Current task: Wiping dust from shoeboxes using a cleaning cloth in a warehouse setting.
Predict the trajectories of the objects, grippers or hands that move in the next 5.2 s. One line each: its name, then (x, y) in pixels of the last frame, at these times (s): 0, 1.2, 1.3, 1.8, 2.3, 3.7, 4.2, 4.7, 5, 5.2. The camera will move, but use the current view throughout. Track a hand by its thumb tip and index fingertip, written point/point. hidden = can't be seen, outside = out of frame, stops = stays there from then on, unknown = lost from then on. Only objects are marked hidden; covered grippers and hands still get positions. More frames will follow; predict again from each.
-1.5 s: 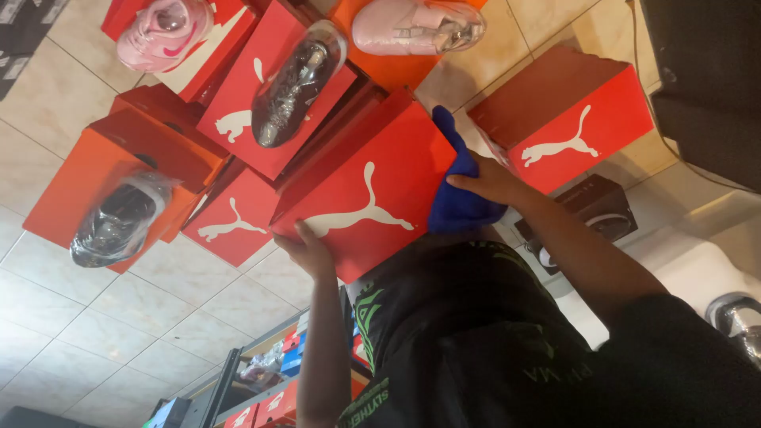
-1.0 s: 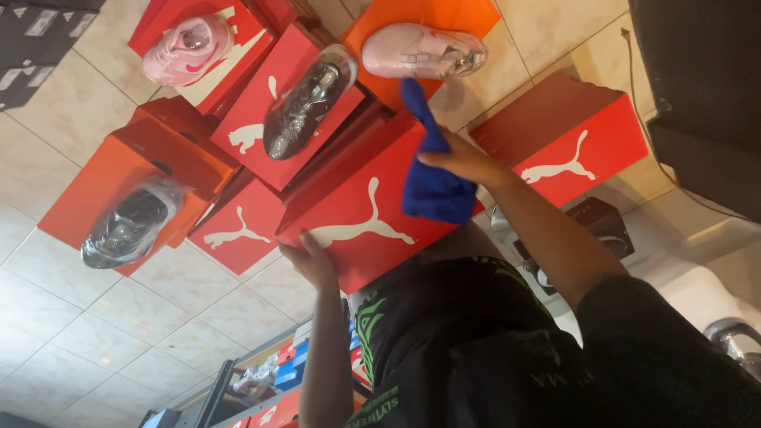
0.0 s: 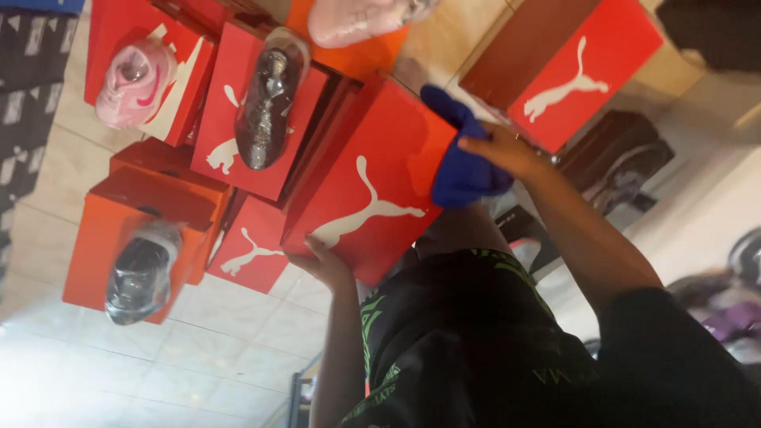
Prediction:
blue cleaning cloth: (466, 166) (374, 74) (364, 134) (390, 46) (393, 53) (384, 25) (319, 164) outside (325, 158) (359, 75)
red Puma shoebox: (371, 184) (316, 85) (325, 82) (321, 85) (330, 82) (327, 50) (321, 41) (304, 46) (326, 38) (328, 49)
left hand: (308, 230)/(284, 243) (257, 56)/(234, 42) (261, 55)/(240, 38) (267, 47)/(244, 27) (282, 46)/(255, 25) (265, 2)/outside outside outside outside outside
right hand: (455, 142)/(460, 128) (380, 27)/(400, 39) (369, 98)/(372, 86) (419, 16)/(404, 12) (421, 17)/(417, 11) outside (339, 144)/(343, 134) outside (342, 128)/(351, 120) (381, 34)/(382, 30)

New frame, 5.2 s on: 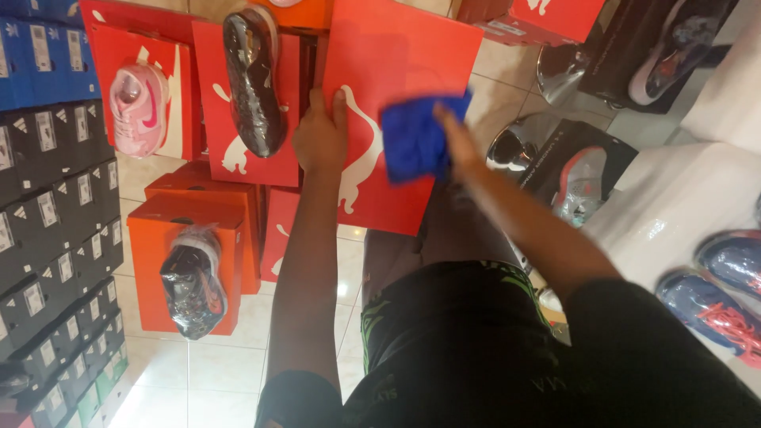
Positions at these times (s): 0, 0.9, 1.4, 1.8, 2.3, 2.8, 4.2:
blue cleaning cloth: (416, 138) (469, 270) (445, 327) (370, 393) (393, 353) (423, 355) (430, 353)
red Puma shoebox: (392, 119) (417, 183) (436, 342) (436, 342) (436, 342) (436, 342) (446, 271)
left hand: (340, 93)/(324, 94) (381, 155)/(370, 157) (461, 346)/(432, 307) (406, 387)/(382, 392) (415, 348)/(388, 349) (419, 352)/(413, 343) (396, 338)/(400, 325)
right hand: (432, 102)/(432, 106) (465, 254)/(479, 250) (443, 320)/(429, 306) outside outside outside (467, 269)/(457, 215)

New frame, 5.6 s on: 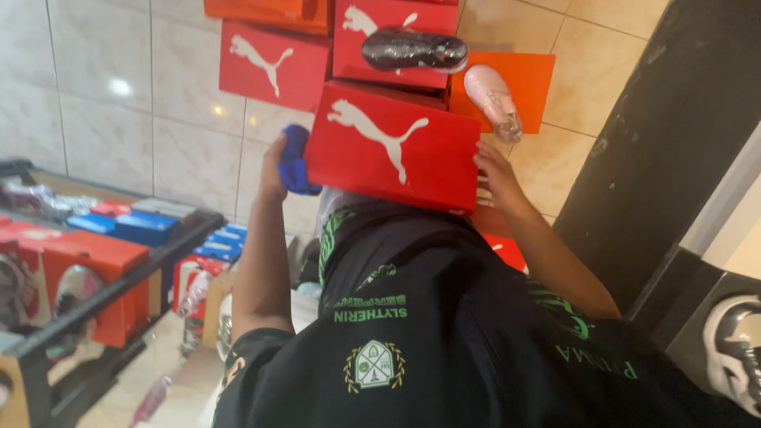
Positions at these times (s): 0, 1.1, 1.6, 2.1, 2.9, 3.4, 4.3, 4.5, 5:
blue cleaning cloth: (295, 160) hidden (394, 61) (405, 55) (423, 49) (359, 39) (412, 53) (412, 45) (410, 44)
red Puma shoebox: (395, 149) (383, 122) (379, 113) (377, 112) (371, 109) (374, 113) (358, 117) (368, 115) (375, 112)
right hand: (474, 157)/(478, 144) (464, 86)/(472, 72) (473, 77)/(471, 74) (478, 77)/(463, 75) (483, 76)/(471, 72) (480, 78)/(470, 80) (474, 83)/(459, 79) (475, 101)/(471, 81) (461, 93)/(463, 88)

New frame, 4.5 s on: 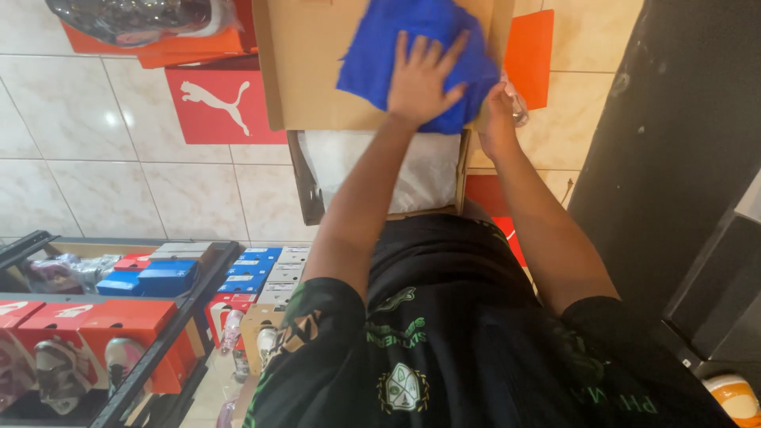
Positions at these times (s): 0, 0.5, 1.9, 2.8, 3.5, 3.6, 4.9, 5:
blue cleaning cloth: (416, 59) (413, 57) (326, 57) (393, 58) (294, 200) (257, 245) (327, 162) (351, 138)
red Puma shoebox: (378, 133) (387, 134) (385, 131) (382, 135) (394, 147) (391, 162) (443, 111) (476, 94)
left hand: (464, 85)/(461, 33) (466, 83)/(454, 31) (372, 61)/(345, 23) (446, 84)/(438, 33) (278, 180)/(283, 160) (260, 212)/(273, 223) (352, 126)/(355, 106) (375, 101)/(378, 81)
right hand: (496, 94)/(485, 71) (481, 94)/(481, 87) (502, 90)/(491, 105) (498, 91)/(483, 109) (549, 97)/(515, 78) (561, 110)/(525, 85) (516, 104)/(517, 101) (549, 97)/(545, 95)

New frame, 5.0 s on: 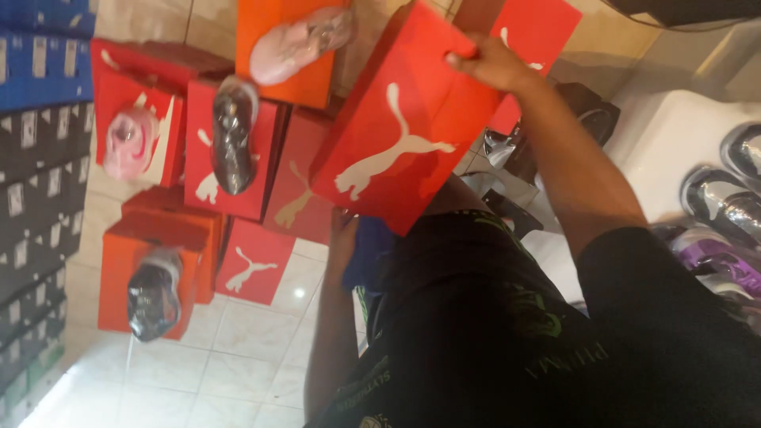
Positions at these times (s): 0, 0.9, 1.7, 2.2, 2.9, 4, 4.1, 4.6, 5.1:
blue cleaning cloth: (370, 253) (387, 122) (379, 78) (378, 67) (380, 79) (313, 160) (296, 170) (268, 156) (295, 133)
red Puma shoebox: (402, 125) (469, 10) outside outside outside (497, 45) stops
left hand: (354, 214)/(343, 196) (403, 84)/(396, 81) (411, 55)/(400, 25) (405, 47)/(399, 11) (407, 62)/(402, 26) (247, 139)/(262, 114) (233, 163)/(244, 139) (235, 192)/(215, 184) (267, 171)/(226, 174)
right hand: (446, 60)/(447, 54) outside (471, 36)/(488, 35) (475, 18)/(492, 15) (479, 34)/(497, 29) (371, 115)/(354, 109) (339, 144)/(327, 126) (301, 127)/(275, 111) (314, 88)/(282, 61)

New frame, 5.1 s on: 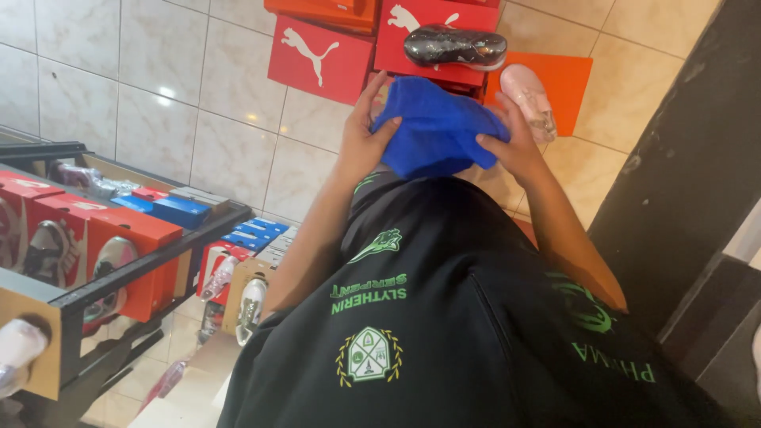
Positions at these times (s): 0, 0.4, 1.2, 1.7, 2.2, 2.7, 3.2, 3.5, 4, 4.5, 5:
blue cleaning cloth: (435, 128) (427, 122) (361, 66) (329, 39) (335, 70) (370, 86) (528, 144) (556, 148) (544, 114) (555, 135) (401, 85)
pale pink shoe in plastic wrap: (528, 102) (528, 102) (528, 102) (528, 102) (528, 102) (528, 102) (528, 102) (528, 102) (571, 49) (576, 48) (364, 14)
left hand: (398, 115)/(384, 72) (431, 124)/(430, 87) (326, 69)/(347, 38) (333, 44)/(340, 46) (342, 35)/(336, 35) (375, 42)/(371, 39) (459, 65)/(458, 55) (532, 54)/(535, 31) (549, 59)/(551, 26) (546, 51)/(547, 30) (316, 8)/(316, 6)
right hand: (478, 134)/(494, 95) (435, 155)/(451, 95) (374, 84)/(399, 65) (350, 76)/(379, 53) (331, 89)/(351, 77) (368, 108)/(374, 101) (534, 148)/(544, 143) (563, 148)/(598, 132) (559, 95)/(572, 89) (573, 120)/(587, 111) (400, 61)/(415, 45)

